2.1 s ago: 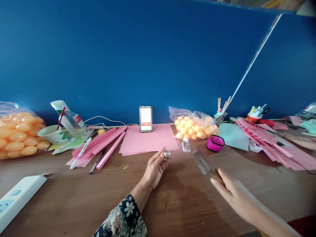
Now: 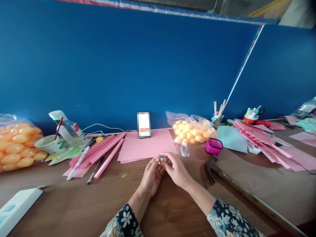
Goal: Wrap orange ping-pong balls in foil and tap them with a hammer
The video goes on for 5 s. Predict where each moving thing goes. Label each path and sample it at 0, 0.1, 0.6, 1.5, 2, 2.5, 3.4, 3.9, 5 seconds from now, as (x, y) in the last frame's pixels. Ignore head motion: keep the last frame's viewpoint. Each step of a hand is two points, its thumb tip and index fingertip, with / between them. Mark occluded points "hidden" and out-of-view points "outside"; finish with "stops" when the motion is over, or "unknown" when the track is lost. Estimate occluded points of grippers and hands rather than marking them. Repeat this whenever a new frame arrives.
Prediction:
right hand: (163, 162)/(161, 155) (163, 161)/(161, 154) (166, 159)/(163, 155) (166, 162)/(164, 154) (166, 162)/(165, 152) (188, 151)/(188, 153) (185, 148)/(185, 150) (186, 150)/(187, 153) (183, 146)/(182, 148)

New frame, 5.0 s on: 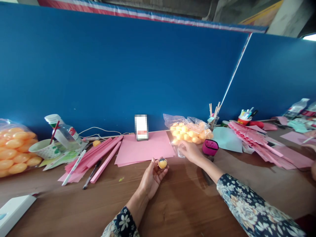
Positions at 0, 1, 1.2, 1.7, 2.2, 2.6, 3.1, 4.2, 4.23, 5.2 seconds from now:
left hand: (155, 159)/(162, 158) (160, 162)/(160, 155) (161, 162)/(159, 154) stops
right hand: (179, 148)/(179, 149) (168, 159)/(169, 159) (169, 159)/(170, 159) (167, 162)/(167, 162) (167, 162)/(167, 163) stops

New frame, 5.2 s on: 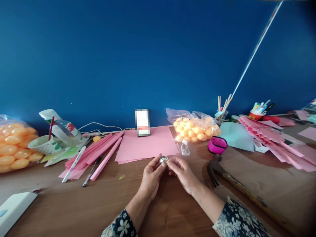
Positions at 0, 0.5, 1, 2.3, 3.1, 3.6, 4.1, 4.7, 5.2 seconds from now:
left hand: (164, 164)/(161, 153) (165, 164)/(161, 153) (165, 164)/(161, 153) (166, 164)/(162, 154) (163, 162)/(166, 157) stops
right hand: (169, 162)/(168, 164) (168, 162)/(168, 166) (167, 162)/(168, 166) (168, 161)/(170, 165) (165, 167)/(165, 160) (167, 165)/(167, 157) stops

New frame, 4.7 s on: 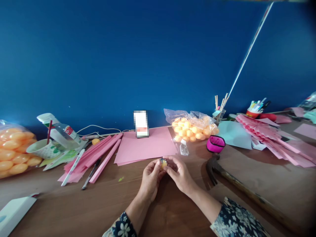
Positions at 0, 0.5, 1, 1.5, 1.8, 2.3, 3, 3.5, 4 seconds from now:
wooden-handled claw hammer: (239, 187) (239, 187) (239, 187) (241, 198) hidden hidden hidden hidden hidden
left hand: (159, 162)/(163, 161) (161, 161)/(165, 160) (160, 162)/(162, 158) (161, 163)/(162, 158) (164, 166)/(166, 160) (166, 168)/(167, 160) (167, 167)/(167, 159) (166, 167)/(165, 158) (168, 169)/(165, 156)
right hand: (165, 166)/(164, 158) (167, 163)/(165, 157) (217, 176)/(214, 165) (235, 188)/(234, 186) (221, 191)/(211, 193) (199, 183)/(198, 191) (197, 181)/(197, 190) stops

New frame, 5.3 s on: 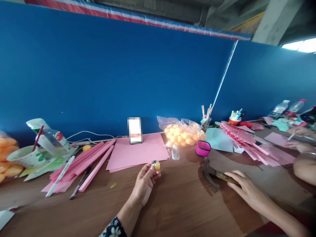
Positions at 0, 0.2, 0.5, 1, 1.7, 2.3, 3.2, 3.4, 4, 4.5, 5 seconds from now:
wooden-handled claw hammer: (230, 180) (229, 173) stops
right hand: (229, 181)/(225, 175) (227, 173)/(223, 167) (207, 173)/(206, 160) (209, 175)/(206, 163) (179, 153)/(178, 156) (175, 150)/(174, 152) (162, 161)/(162, 162) (162, 161)/(163, 162) (162, 160)/(161, 162) (159, 164)/(159, 165) (158, 165)/(158, 167)

